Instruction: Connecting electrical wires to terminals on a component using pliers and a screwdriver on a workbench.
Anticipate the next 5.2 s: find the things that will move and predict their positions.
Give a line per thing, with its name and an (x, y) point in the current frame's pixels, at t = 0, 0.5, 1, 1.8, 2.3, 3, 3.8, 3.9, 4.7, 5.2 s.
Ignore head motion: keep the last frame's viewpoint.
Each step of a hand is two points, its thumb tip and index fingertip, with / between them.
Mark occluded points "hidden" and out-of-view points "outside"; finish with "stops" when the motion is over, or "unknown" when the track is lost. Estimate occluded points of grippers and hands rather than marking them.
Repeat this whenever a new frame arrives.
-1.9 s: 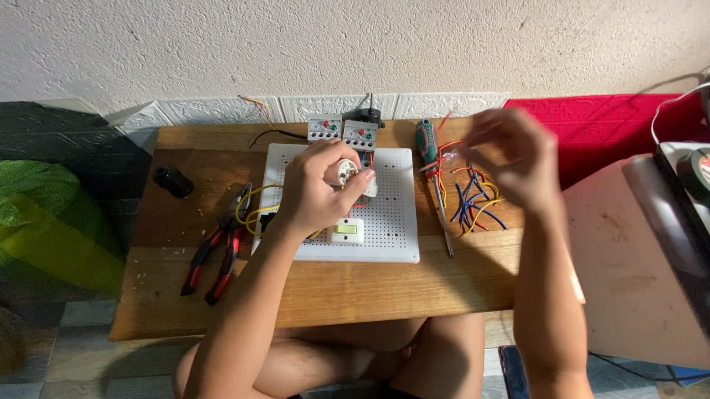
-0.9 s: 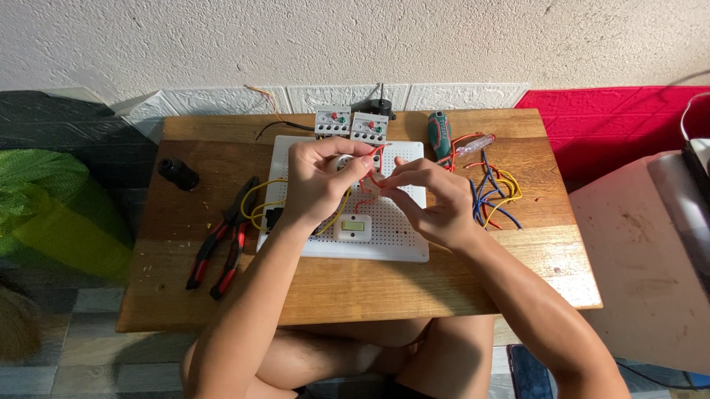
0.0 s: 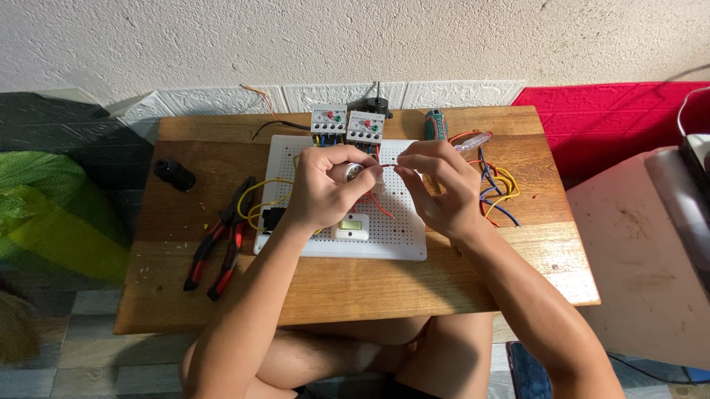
white cylindrical lamp socket: (351, 172) (352, 172) (356, 176) (358, 179) (360, 180) (360, 179) (357, 174) (353, 167) (336, 152) (344, 145)
short red wire: (372, 193) (372, 194) (373, 197) (374, 201) (375, 203) (374, 202) (371, 193) (368, 187) (391, 157) (399, 145)
left hand: (376, 173)/(378, 171) (377, 175)/(378, 170) (381, 175)/(382, 173) (383, 176)/(383, 179) (380, 177)/(381, 178) (383, 178)/(382, 180) (378, 169)/(379, 175) (374, 162)/(375, 166) (365, 145)/(359, 143) (351, 163)/(359, 119)
right hand: (400, 164)/(394, 161) (399, 164)/(390, 163) (398, 164)/(394, 166) (402, 168)/(393, 169) (398, 166)/(395, 171) (400, 169)/(394, 173) (399, 167)/(404, 160) (399, 165)/(401, 168) (386, 144)/(376, 126) (399, 130)/(394, 132)

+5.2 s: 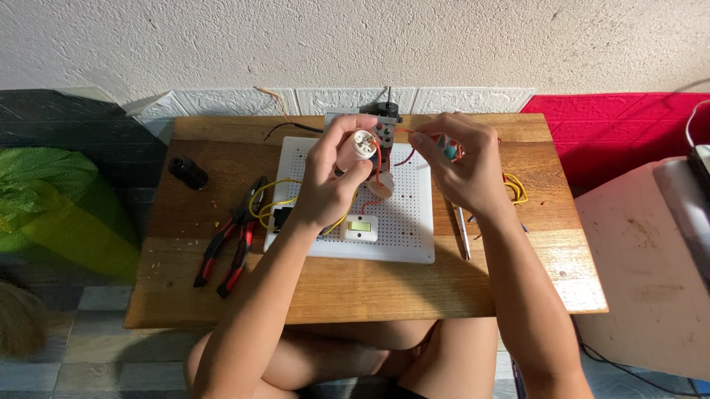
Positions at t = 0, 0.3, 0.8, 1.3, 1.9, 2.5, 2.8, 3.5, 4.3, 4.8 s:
white cylindrical lamp socket: (357, 149) (358, 147) (361, 146) (364, 150) (362, 157) (337, 202) stops
short red wire: (413, 150) (413, 149) (418, 150) (412, 155) (412, 156) (430, 157) (423, 165) (425, 161) (445, 130) (430, 142)
red and black pliers: (237, 227) (237, 227) (237, 227) (237, 227) (237, 227) (237, 227) (238, 238) (217, 213) (327, 158) (335, 159)
left hand: (365, 166)/(375, 123) (371, 161)/(376, 123) (372, 160)/(377, 123) (370, 167)/(383, 126) (373, 167)/(383, 132) (312, 211)/(308, 204) (264, 254)/(235, 253) (226, 225)/(229, 237) (325, 173)/(302, 181) (338, 175)/(318, 175)
right hand: (413, 134)/(408, 137) (409, 136)/(406, 138) (402, 146)/(402, 148) (403, 150)/(401, 153) (404, 153)/(399, 155) (432, 130)/(418, 126) (414, 139)/(407, 138) (415, 138)/(408, 140) (440, 122)/(435, 121) (420, 139)/(418, 140)

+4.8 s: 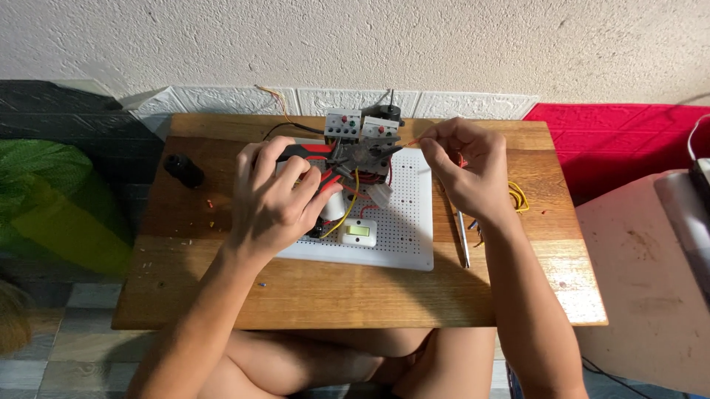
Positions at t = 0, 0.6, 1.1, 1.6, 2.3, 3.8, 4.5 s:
short red wire: (430, 147) (433, 169) (422, 134) (426, 127) (422, 151) (445, 138) (456, 127)
red and black pliers: (333, 162) (338, 165) (336, 166) (333, 167) (338, 168) (344, 171) (345, 170)
left hand: (335, 178)/(315, 178) (336, 182)/(320, 172) (336, 185)/(319, 175) (331, 187)/(313, 179) (332, 182)/(319, 175) (343, 187)/(330, 181) (345, 186)/(330, 181)
right hand: (420, 144)/(418, 145) (422, 142)/(413, 155) (417, 148)/(413, 154) (406, 157)/(411, 150) (419, 155)/(410, 158) (425, 143)/(459, 133) (434, 139)/(453, 111)

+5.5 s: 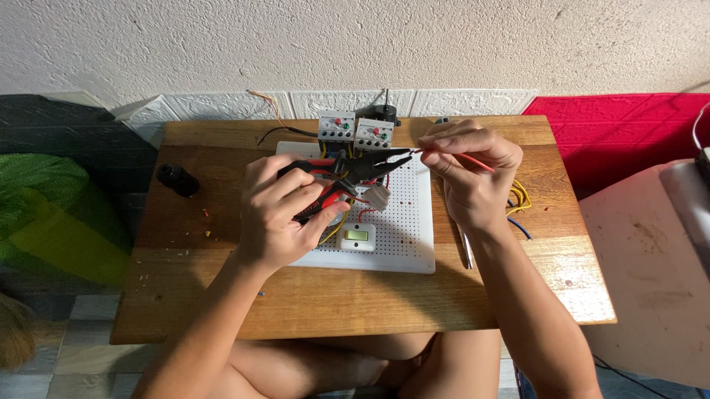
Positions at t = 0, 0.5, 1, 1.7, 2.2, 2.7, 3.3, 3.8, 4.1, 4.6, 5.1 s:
short red wire: (459, 155) (462, 164) (461, 166) (466, 138) (465, 128) (470, 141) (477, 144) (468, 141) (472, 132) (464, 138) (465, 142)
right hand: (418, 153)/(437, 151) (413, 158)/(432, 159) (416, 161)/(430, 165) (432, 136)/(447, 137) (432, 141)/(440, 130) (434, 135)/(447, 135) (435, 132)/(455, 146) (429, 133)/(446, 141) (437, 129)/(442, 128) (438, 132)/(439, 132) (432, 133)/(435, 133)

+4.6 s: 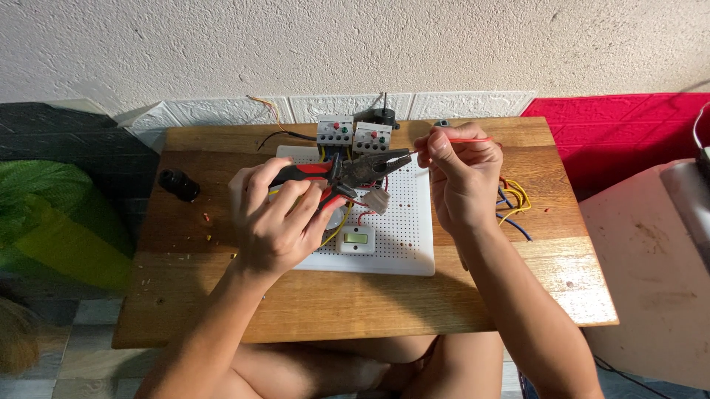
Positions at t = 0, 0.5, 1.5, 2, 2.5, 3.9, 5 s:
red and black pliers: (335, 178) (333, 177) (335, 180) (336, 180) (334, 180) (336, 179) (228, 208)
left hand: (335, 196)/(321, 190) (335, 193)/(321, 189) (335, 194)/(323, 191) (334, 194)/(321, 193) (332, 196)/(321, 196) (332, 193)/(321, 192) (245, 221)/(221, 236)
right hand: (434, 135)/(435, 135) (429, 136)/(431, 137) (425, 136)/(429, 136) (426, 136)/(430, 139) (423, 138)/(429, 145) (415, 142)/(423, 147) (423, 134)/(427, 138)

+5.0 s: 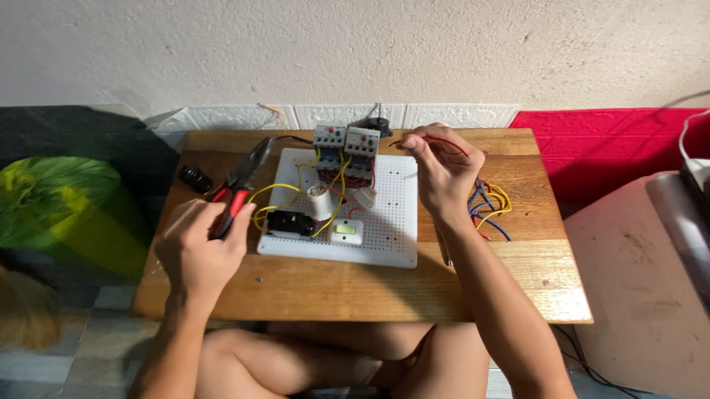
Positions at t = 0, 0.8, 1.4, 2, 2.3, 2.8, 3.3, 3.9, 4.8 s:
white cylindrical lamp socket: (319, 202) (319, 202) (319, 202) (327, 190) (324, 187) (323, 182) (317, 182) stops
short red wire: (437, 139) (406, 147) (403, 150) (388, 168) (381, 178) (374, 182) stops
red and black pliers: (235, 191) (231, 216) stops
left hand: (248, 203)/(228, 214) (242, 233)/(226, 231) (307, 218)/(303, 173) (338, 203)/(325, 184) (339, 198)/(338, 172) (346, 196)/(335, 147) (341, 191)/(335, 158) (340, 185)/(337, 163) (340, 184)/(336, 159)
right hand: (400, 133)/(404, 137) (373, 151)/(371, 149) (367, 157)/(366, 155) (359, 169)/(356, 167) (349, 183)/(348, 176) (336, 196)/(338, 182) (342, 188)/(340, 181) (342, 189)/(341, 183) (342, 189)/(343, 189)

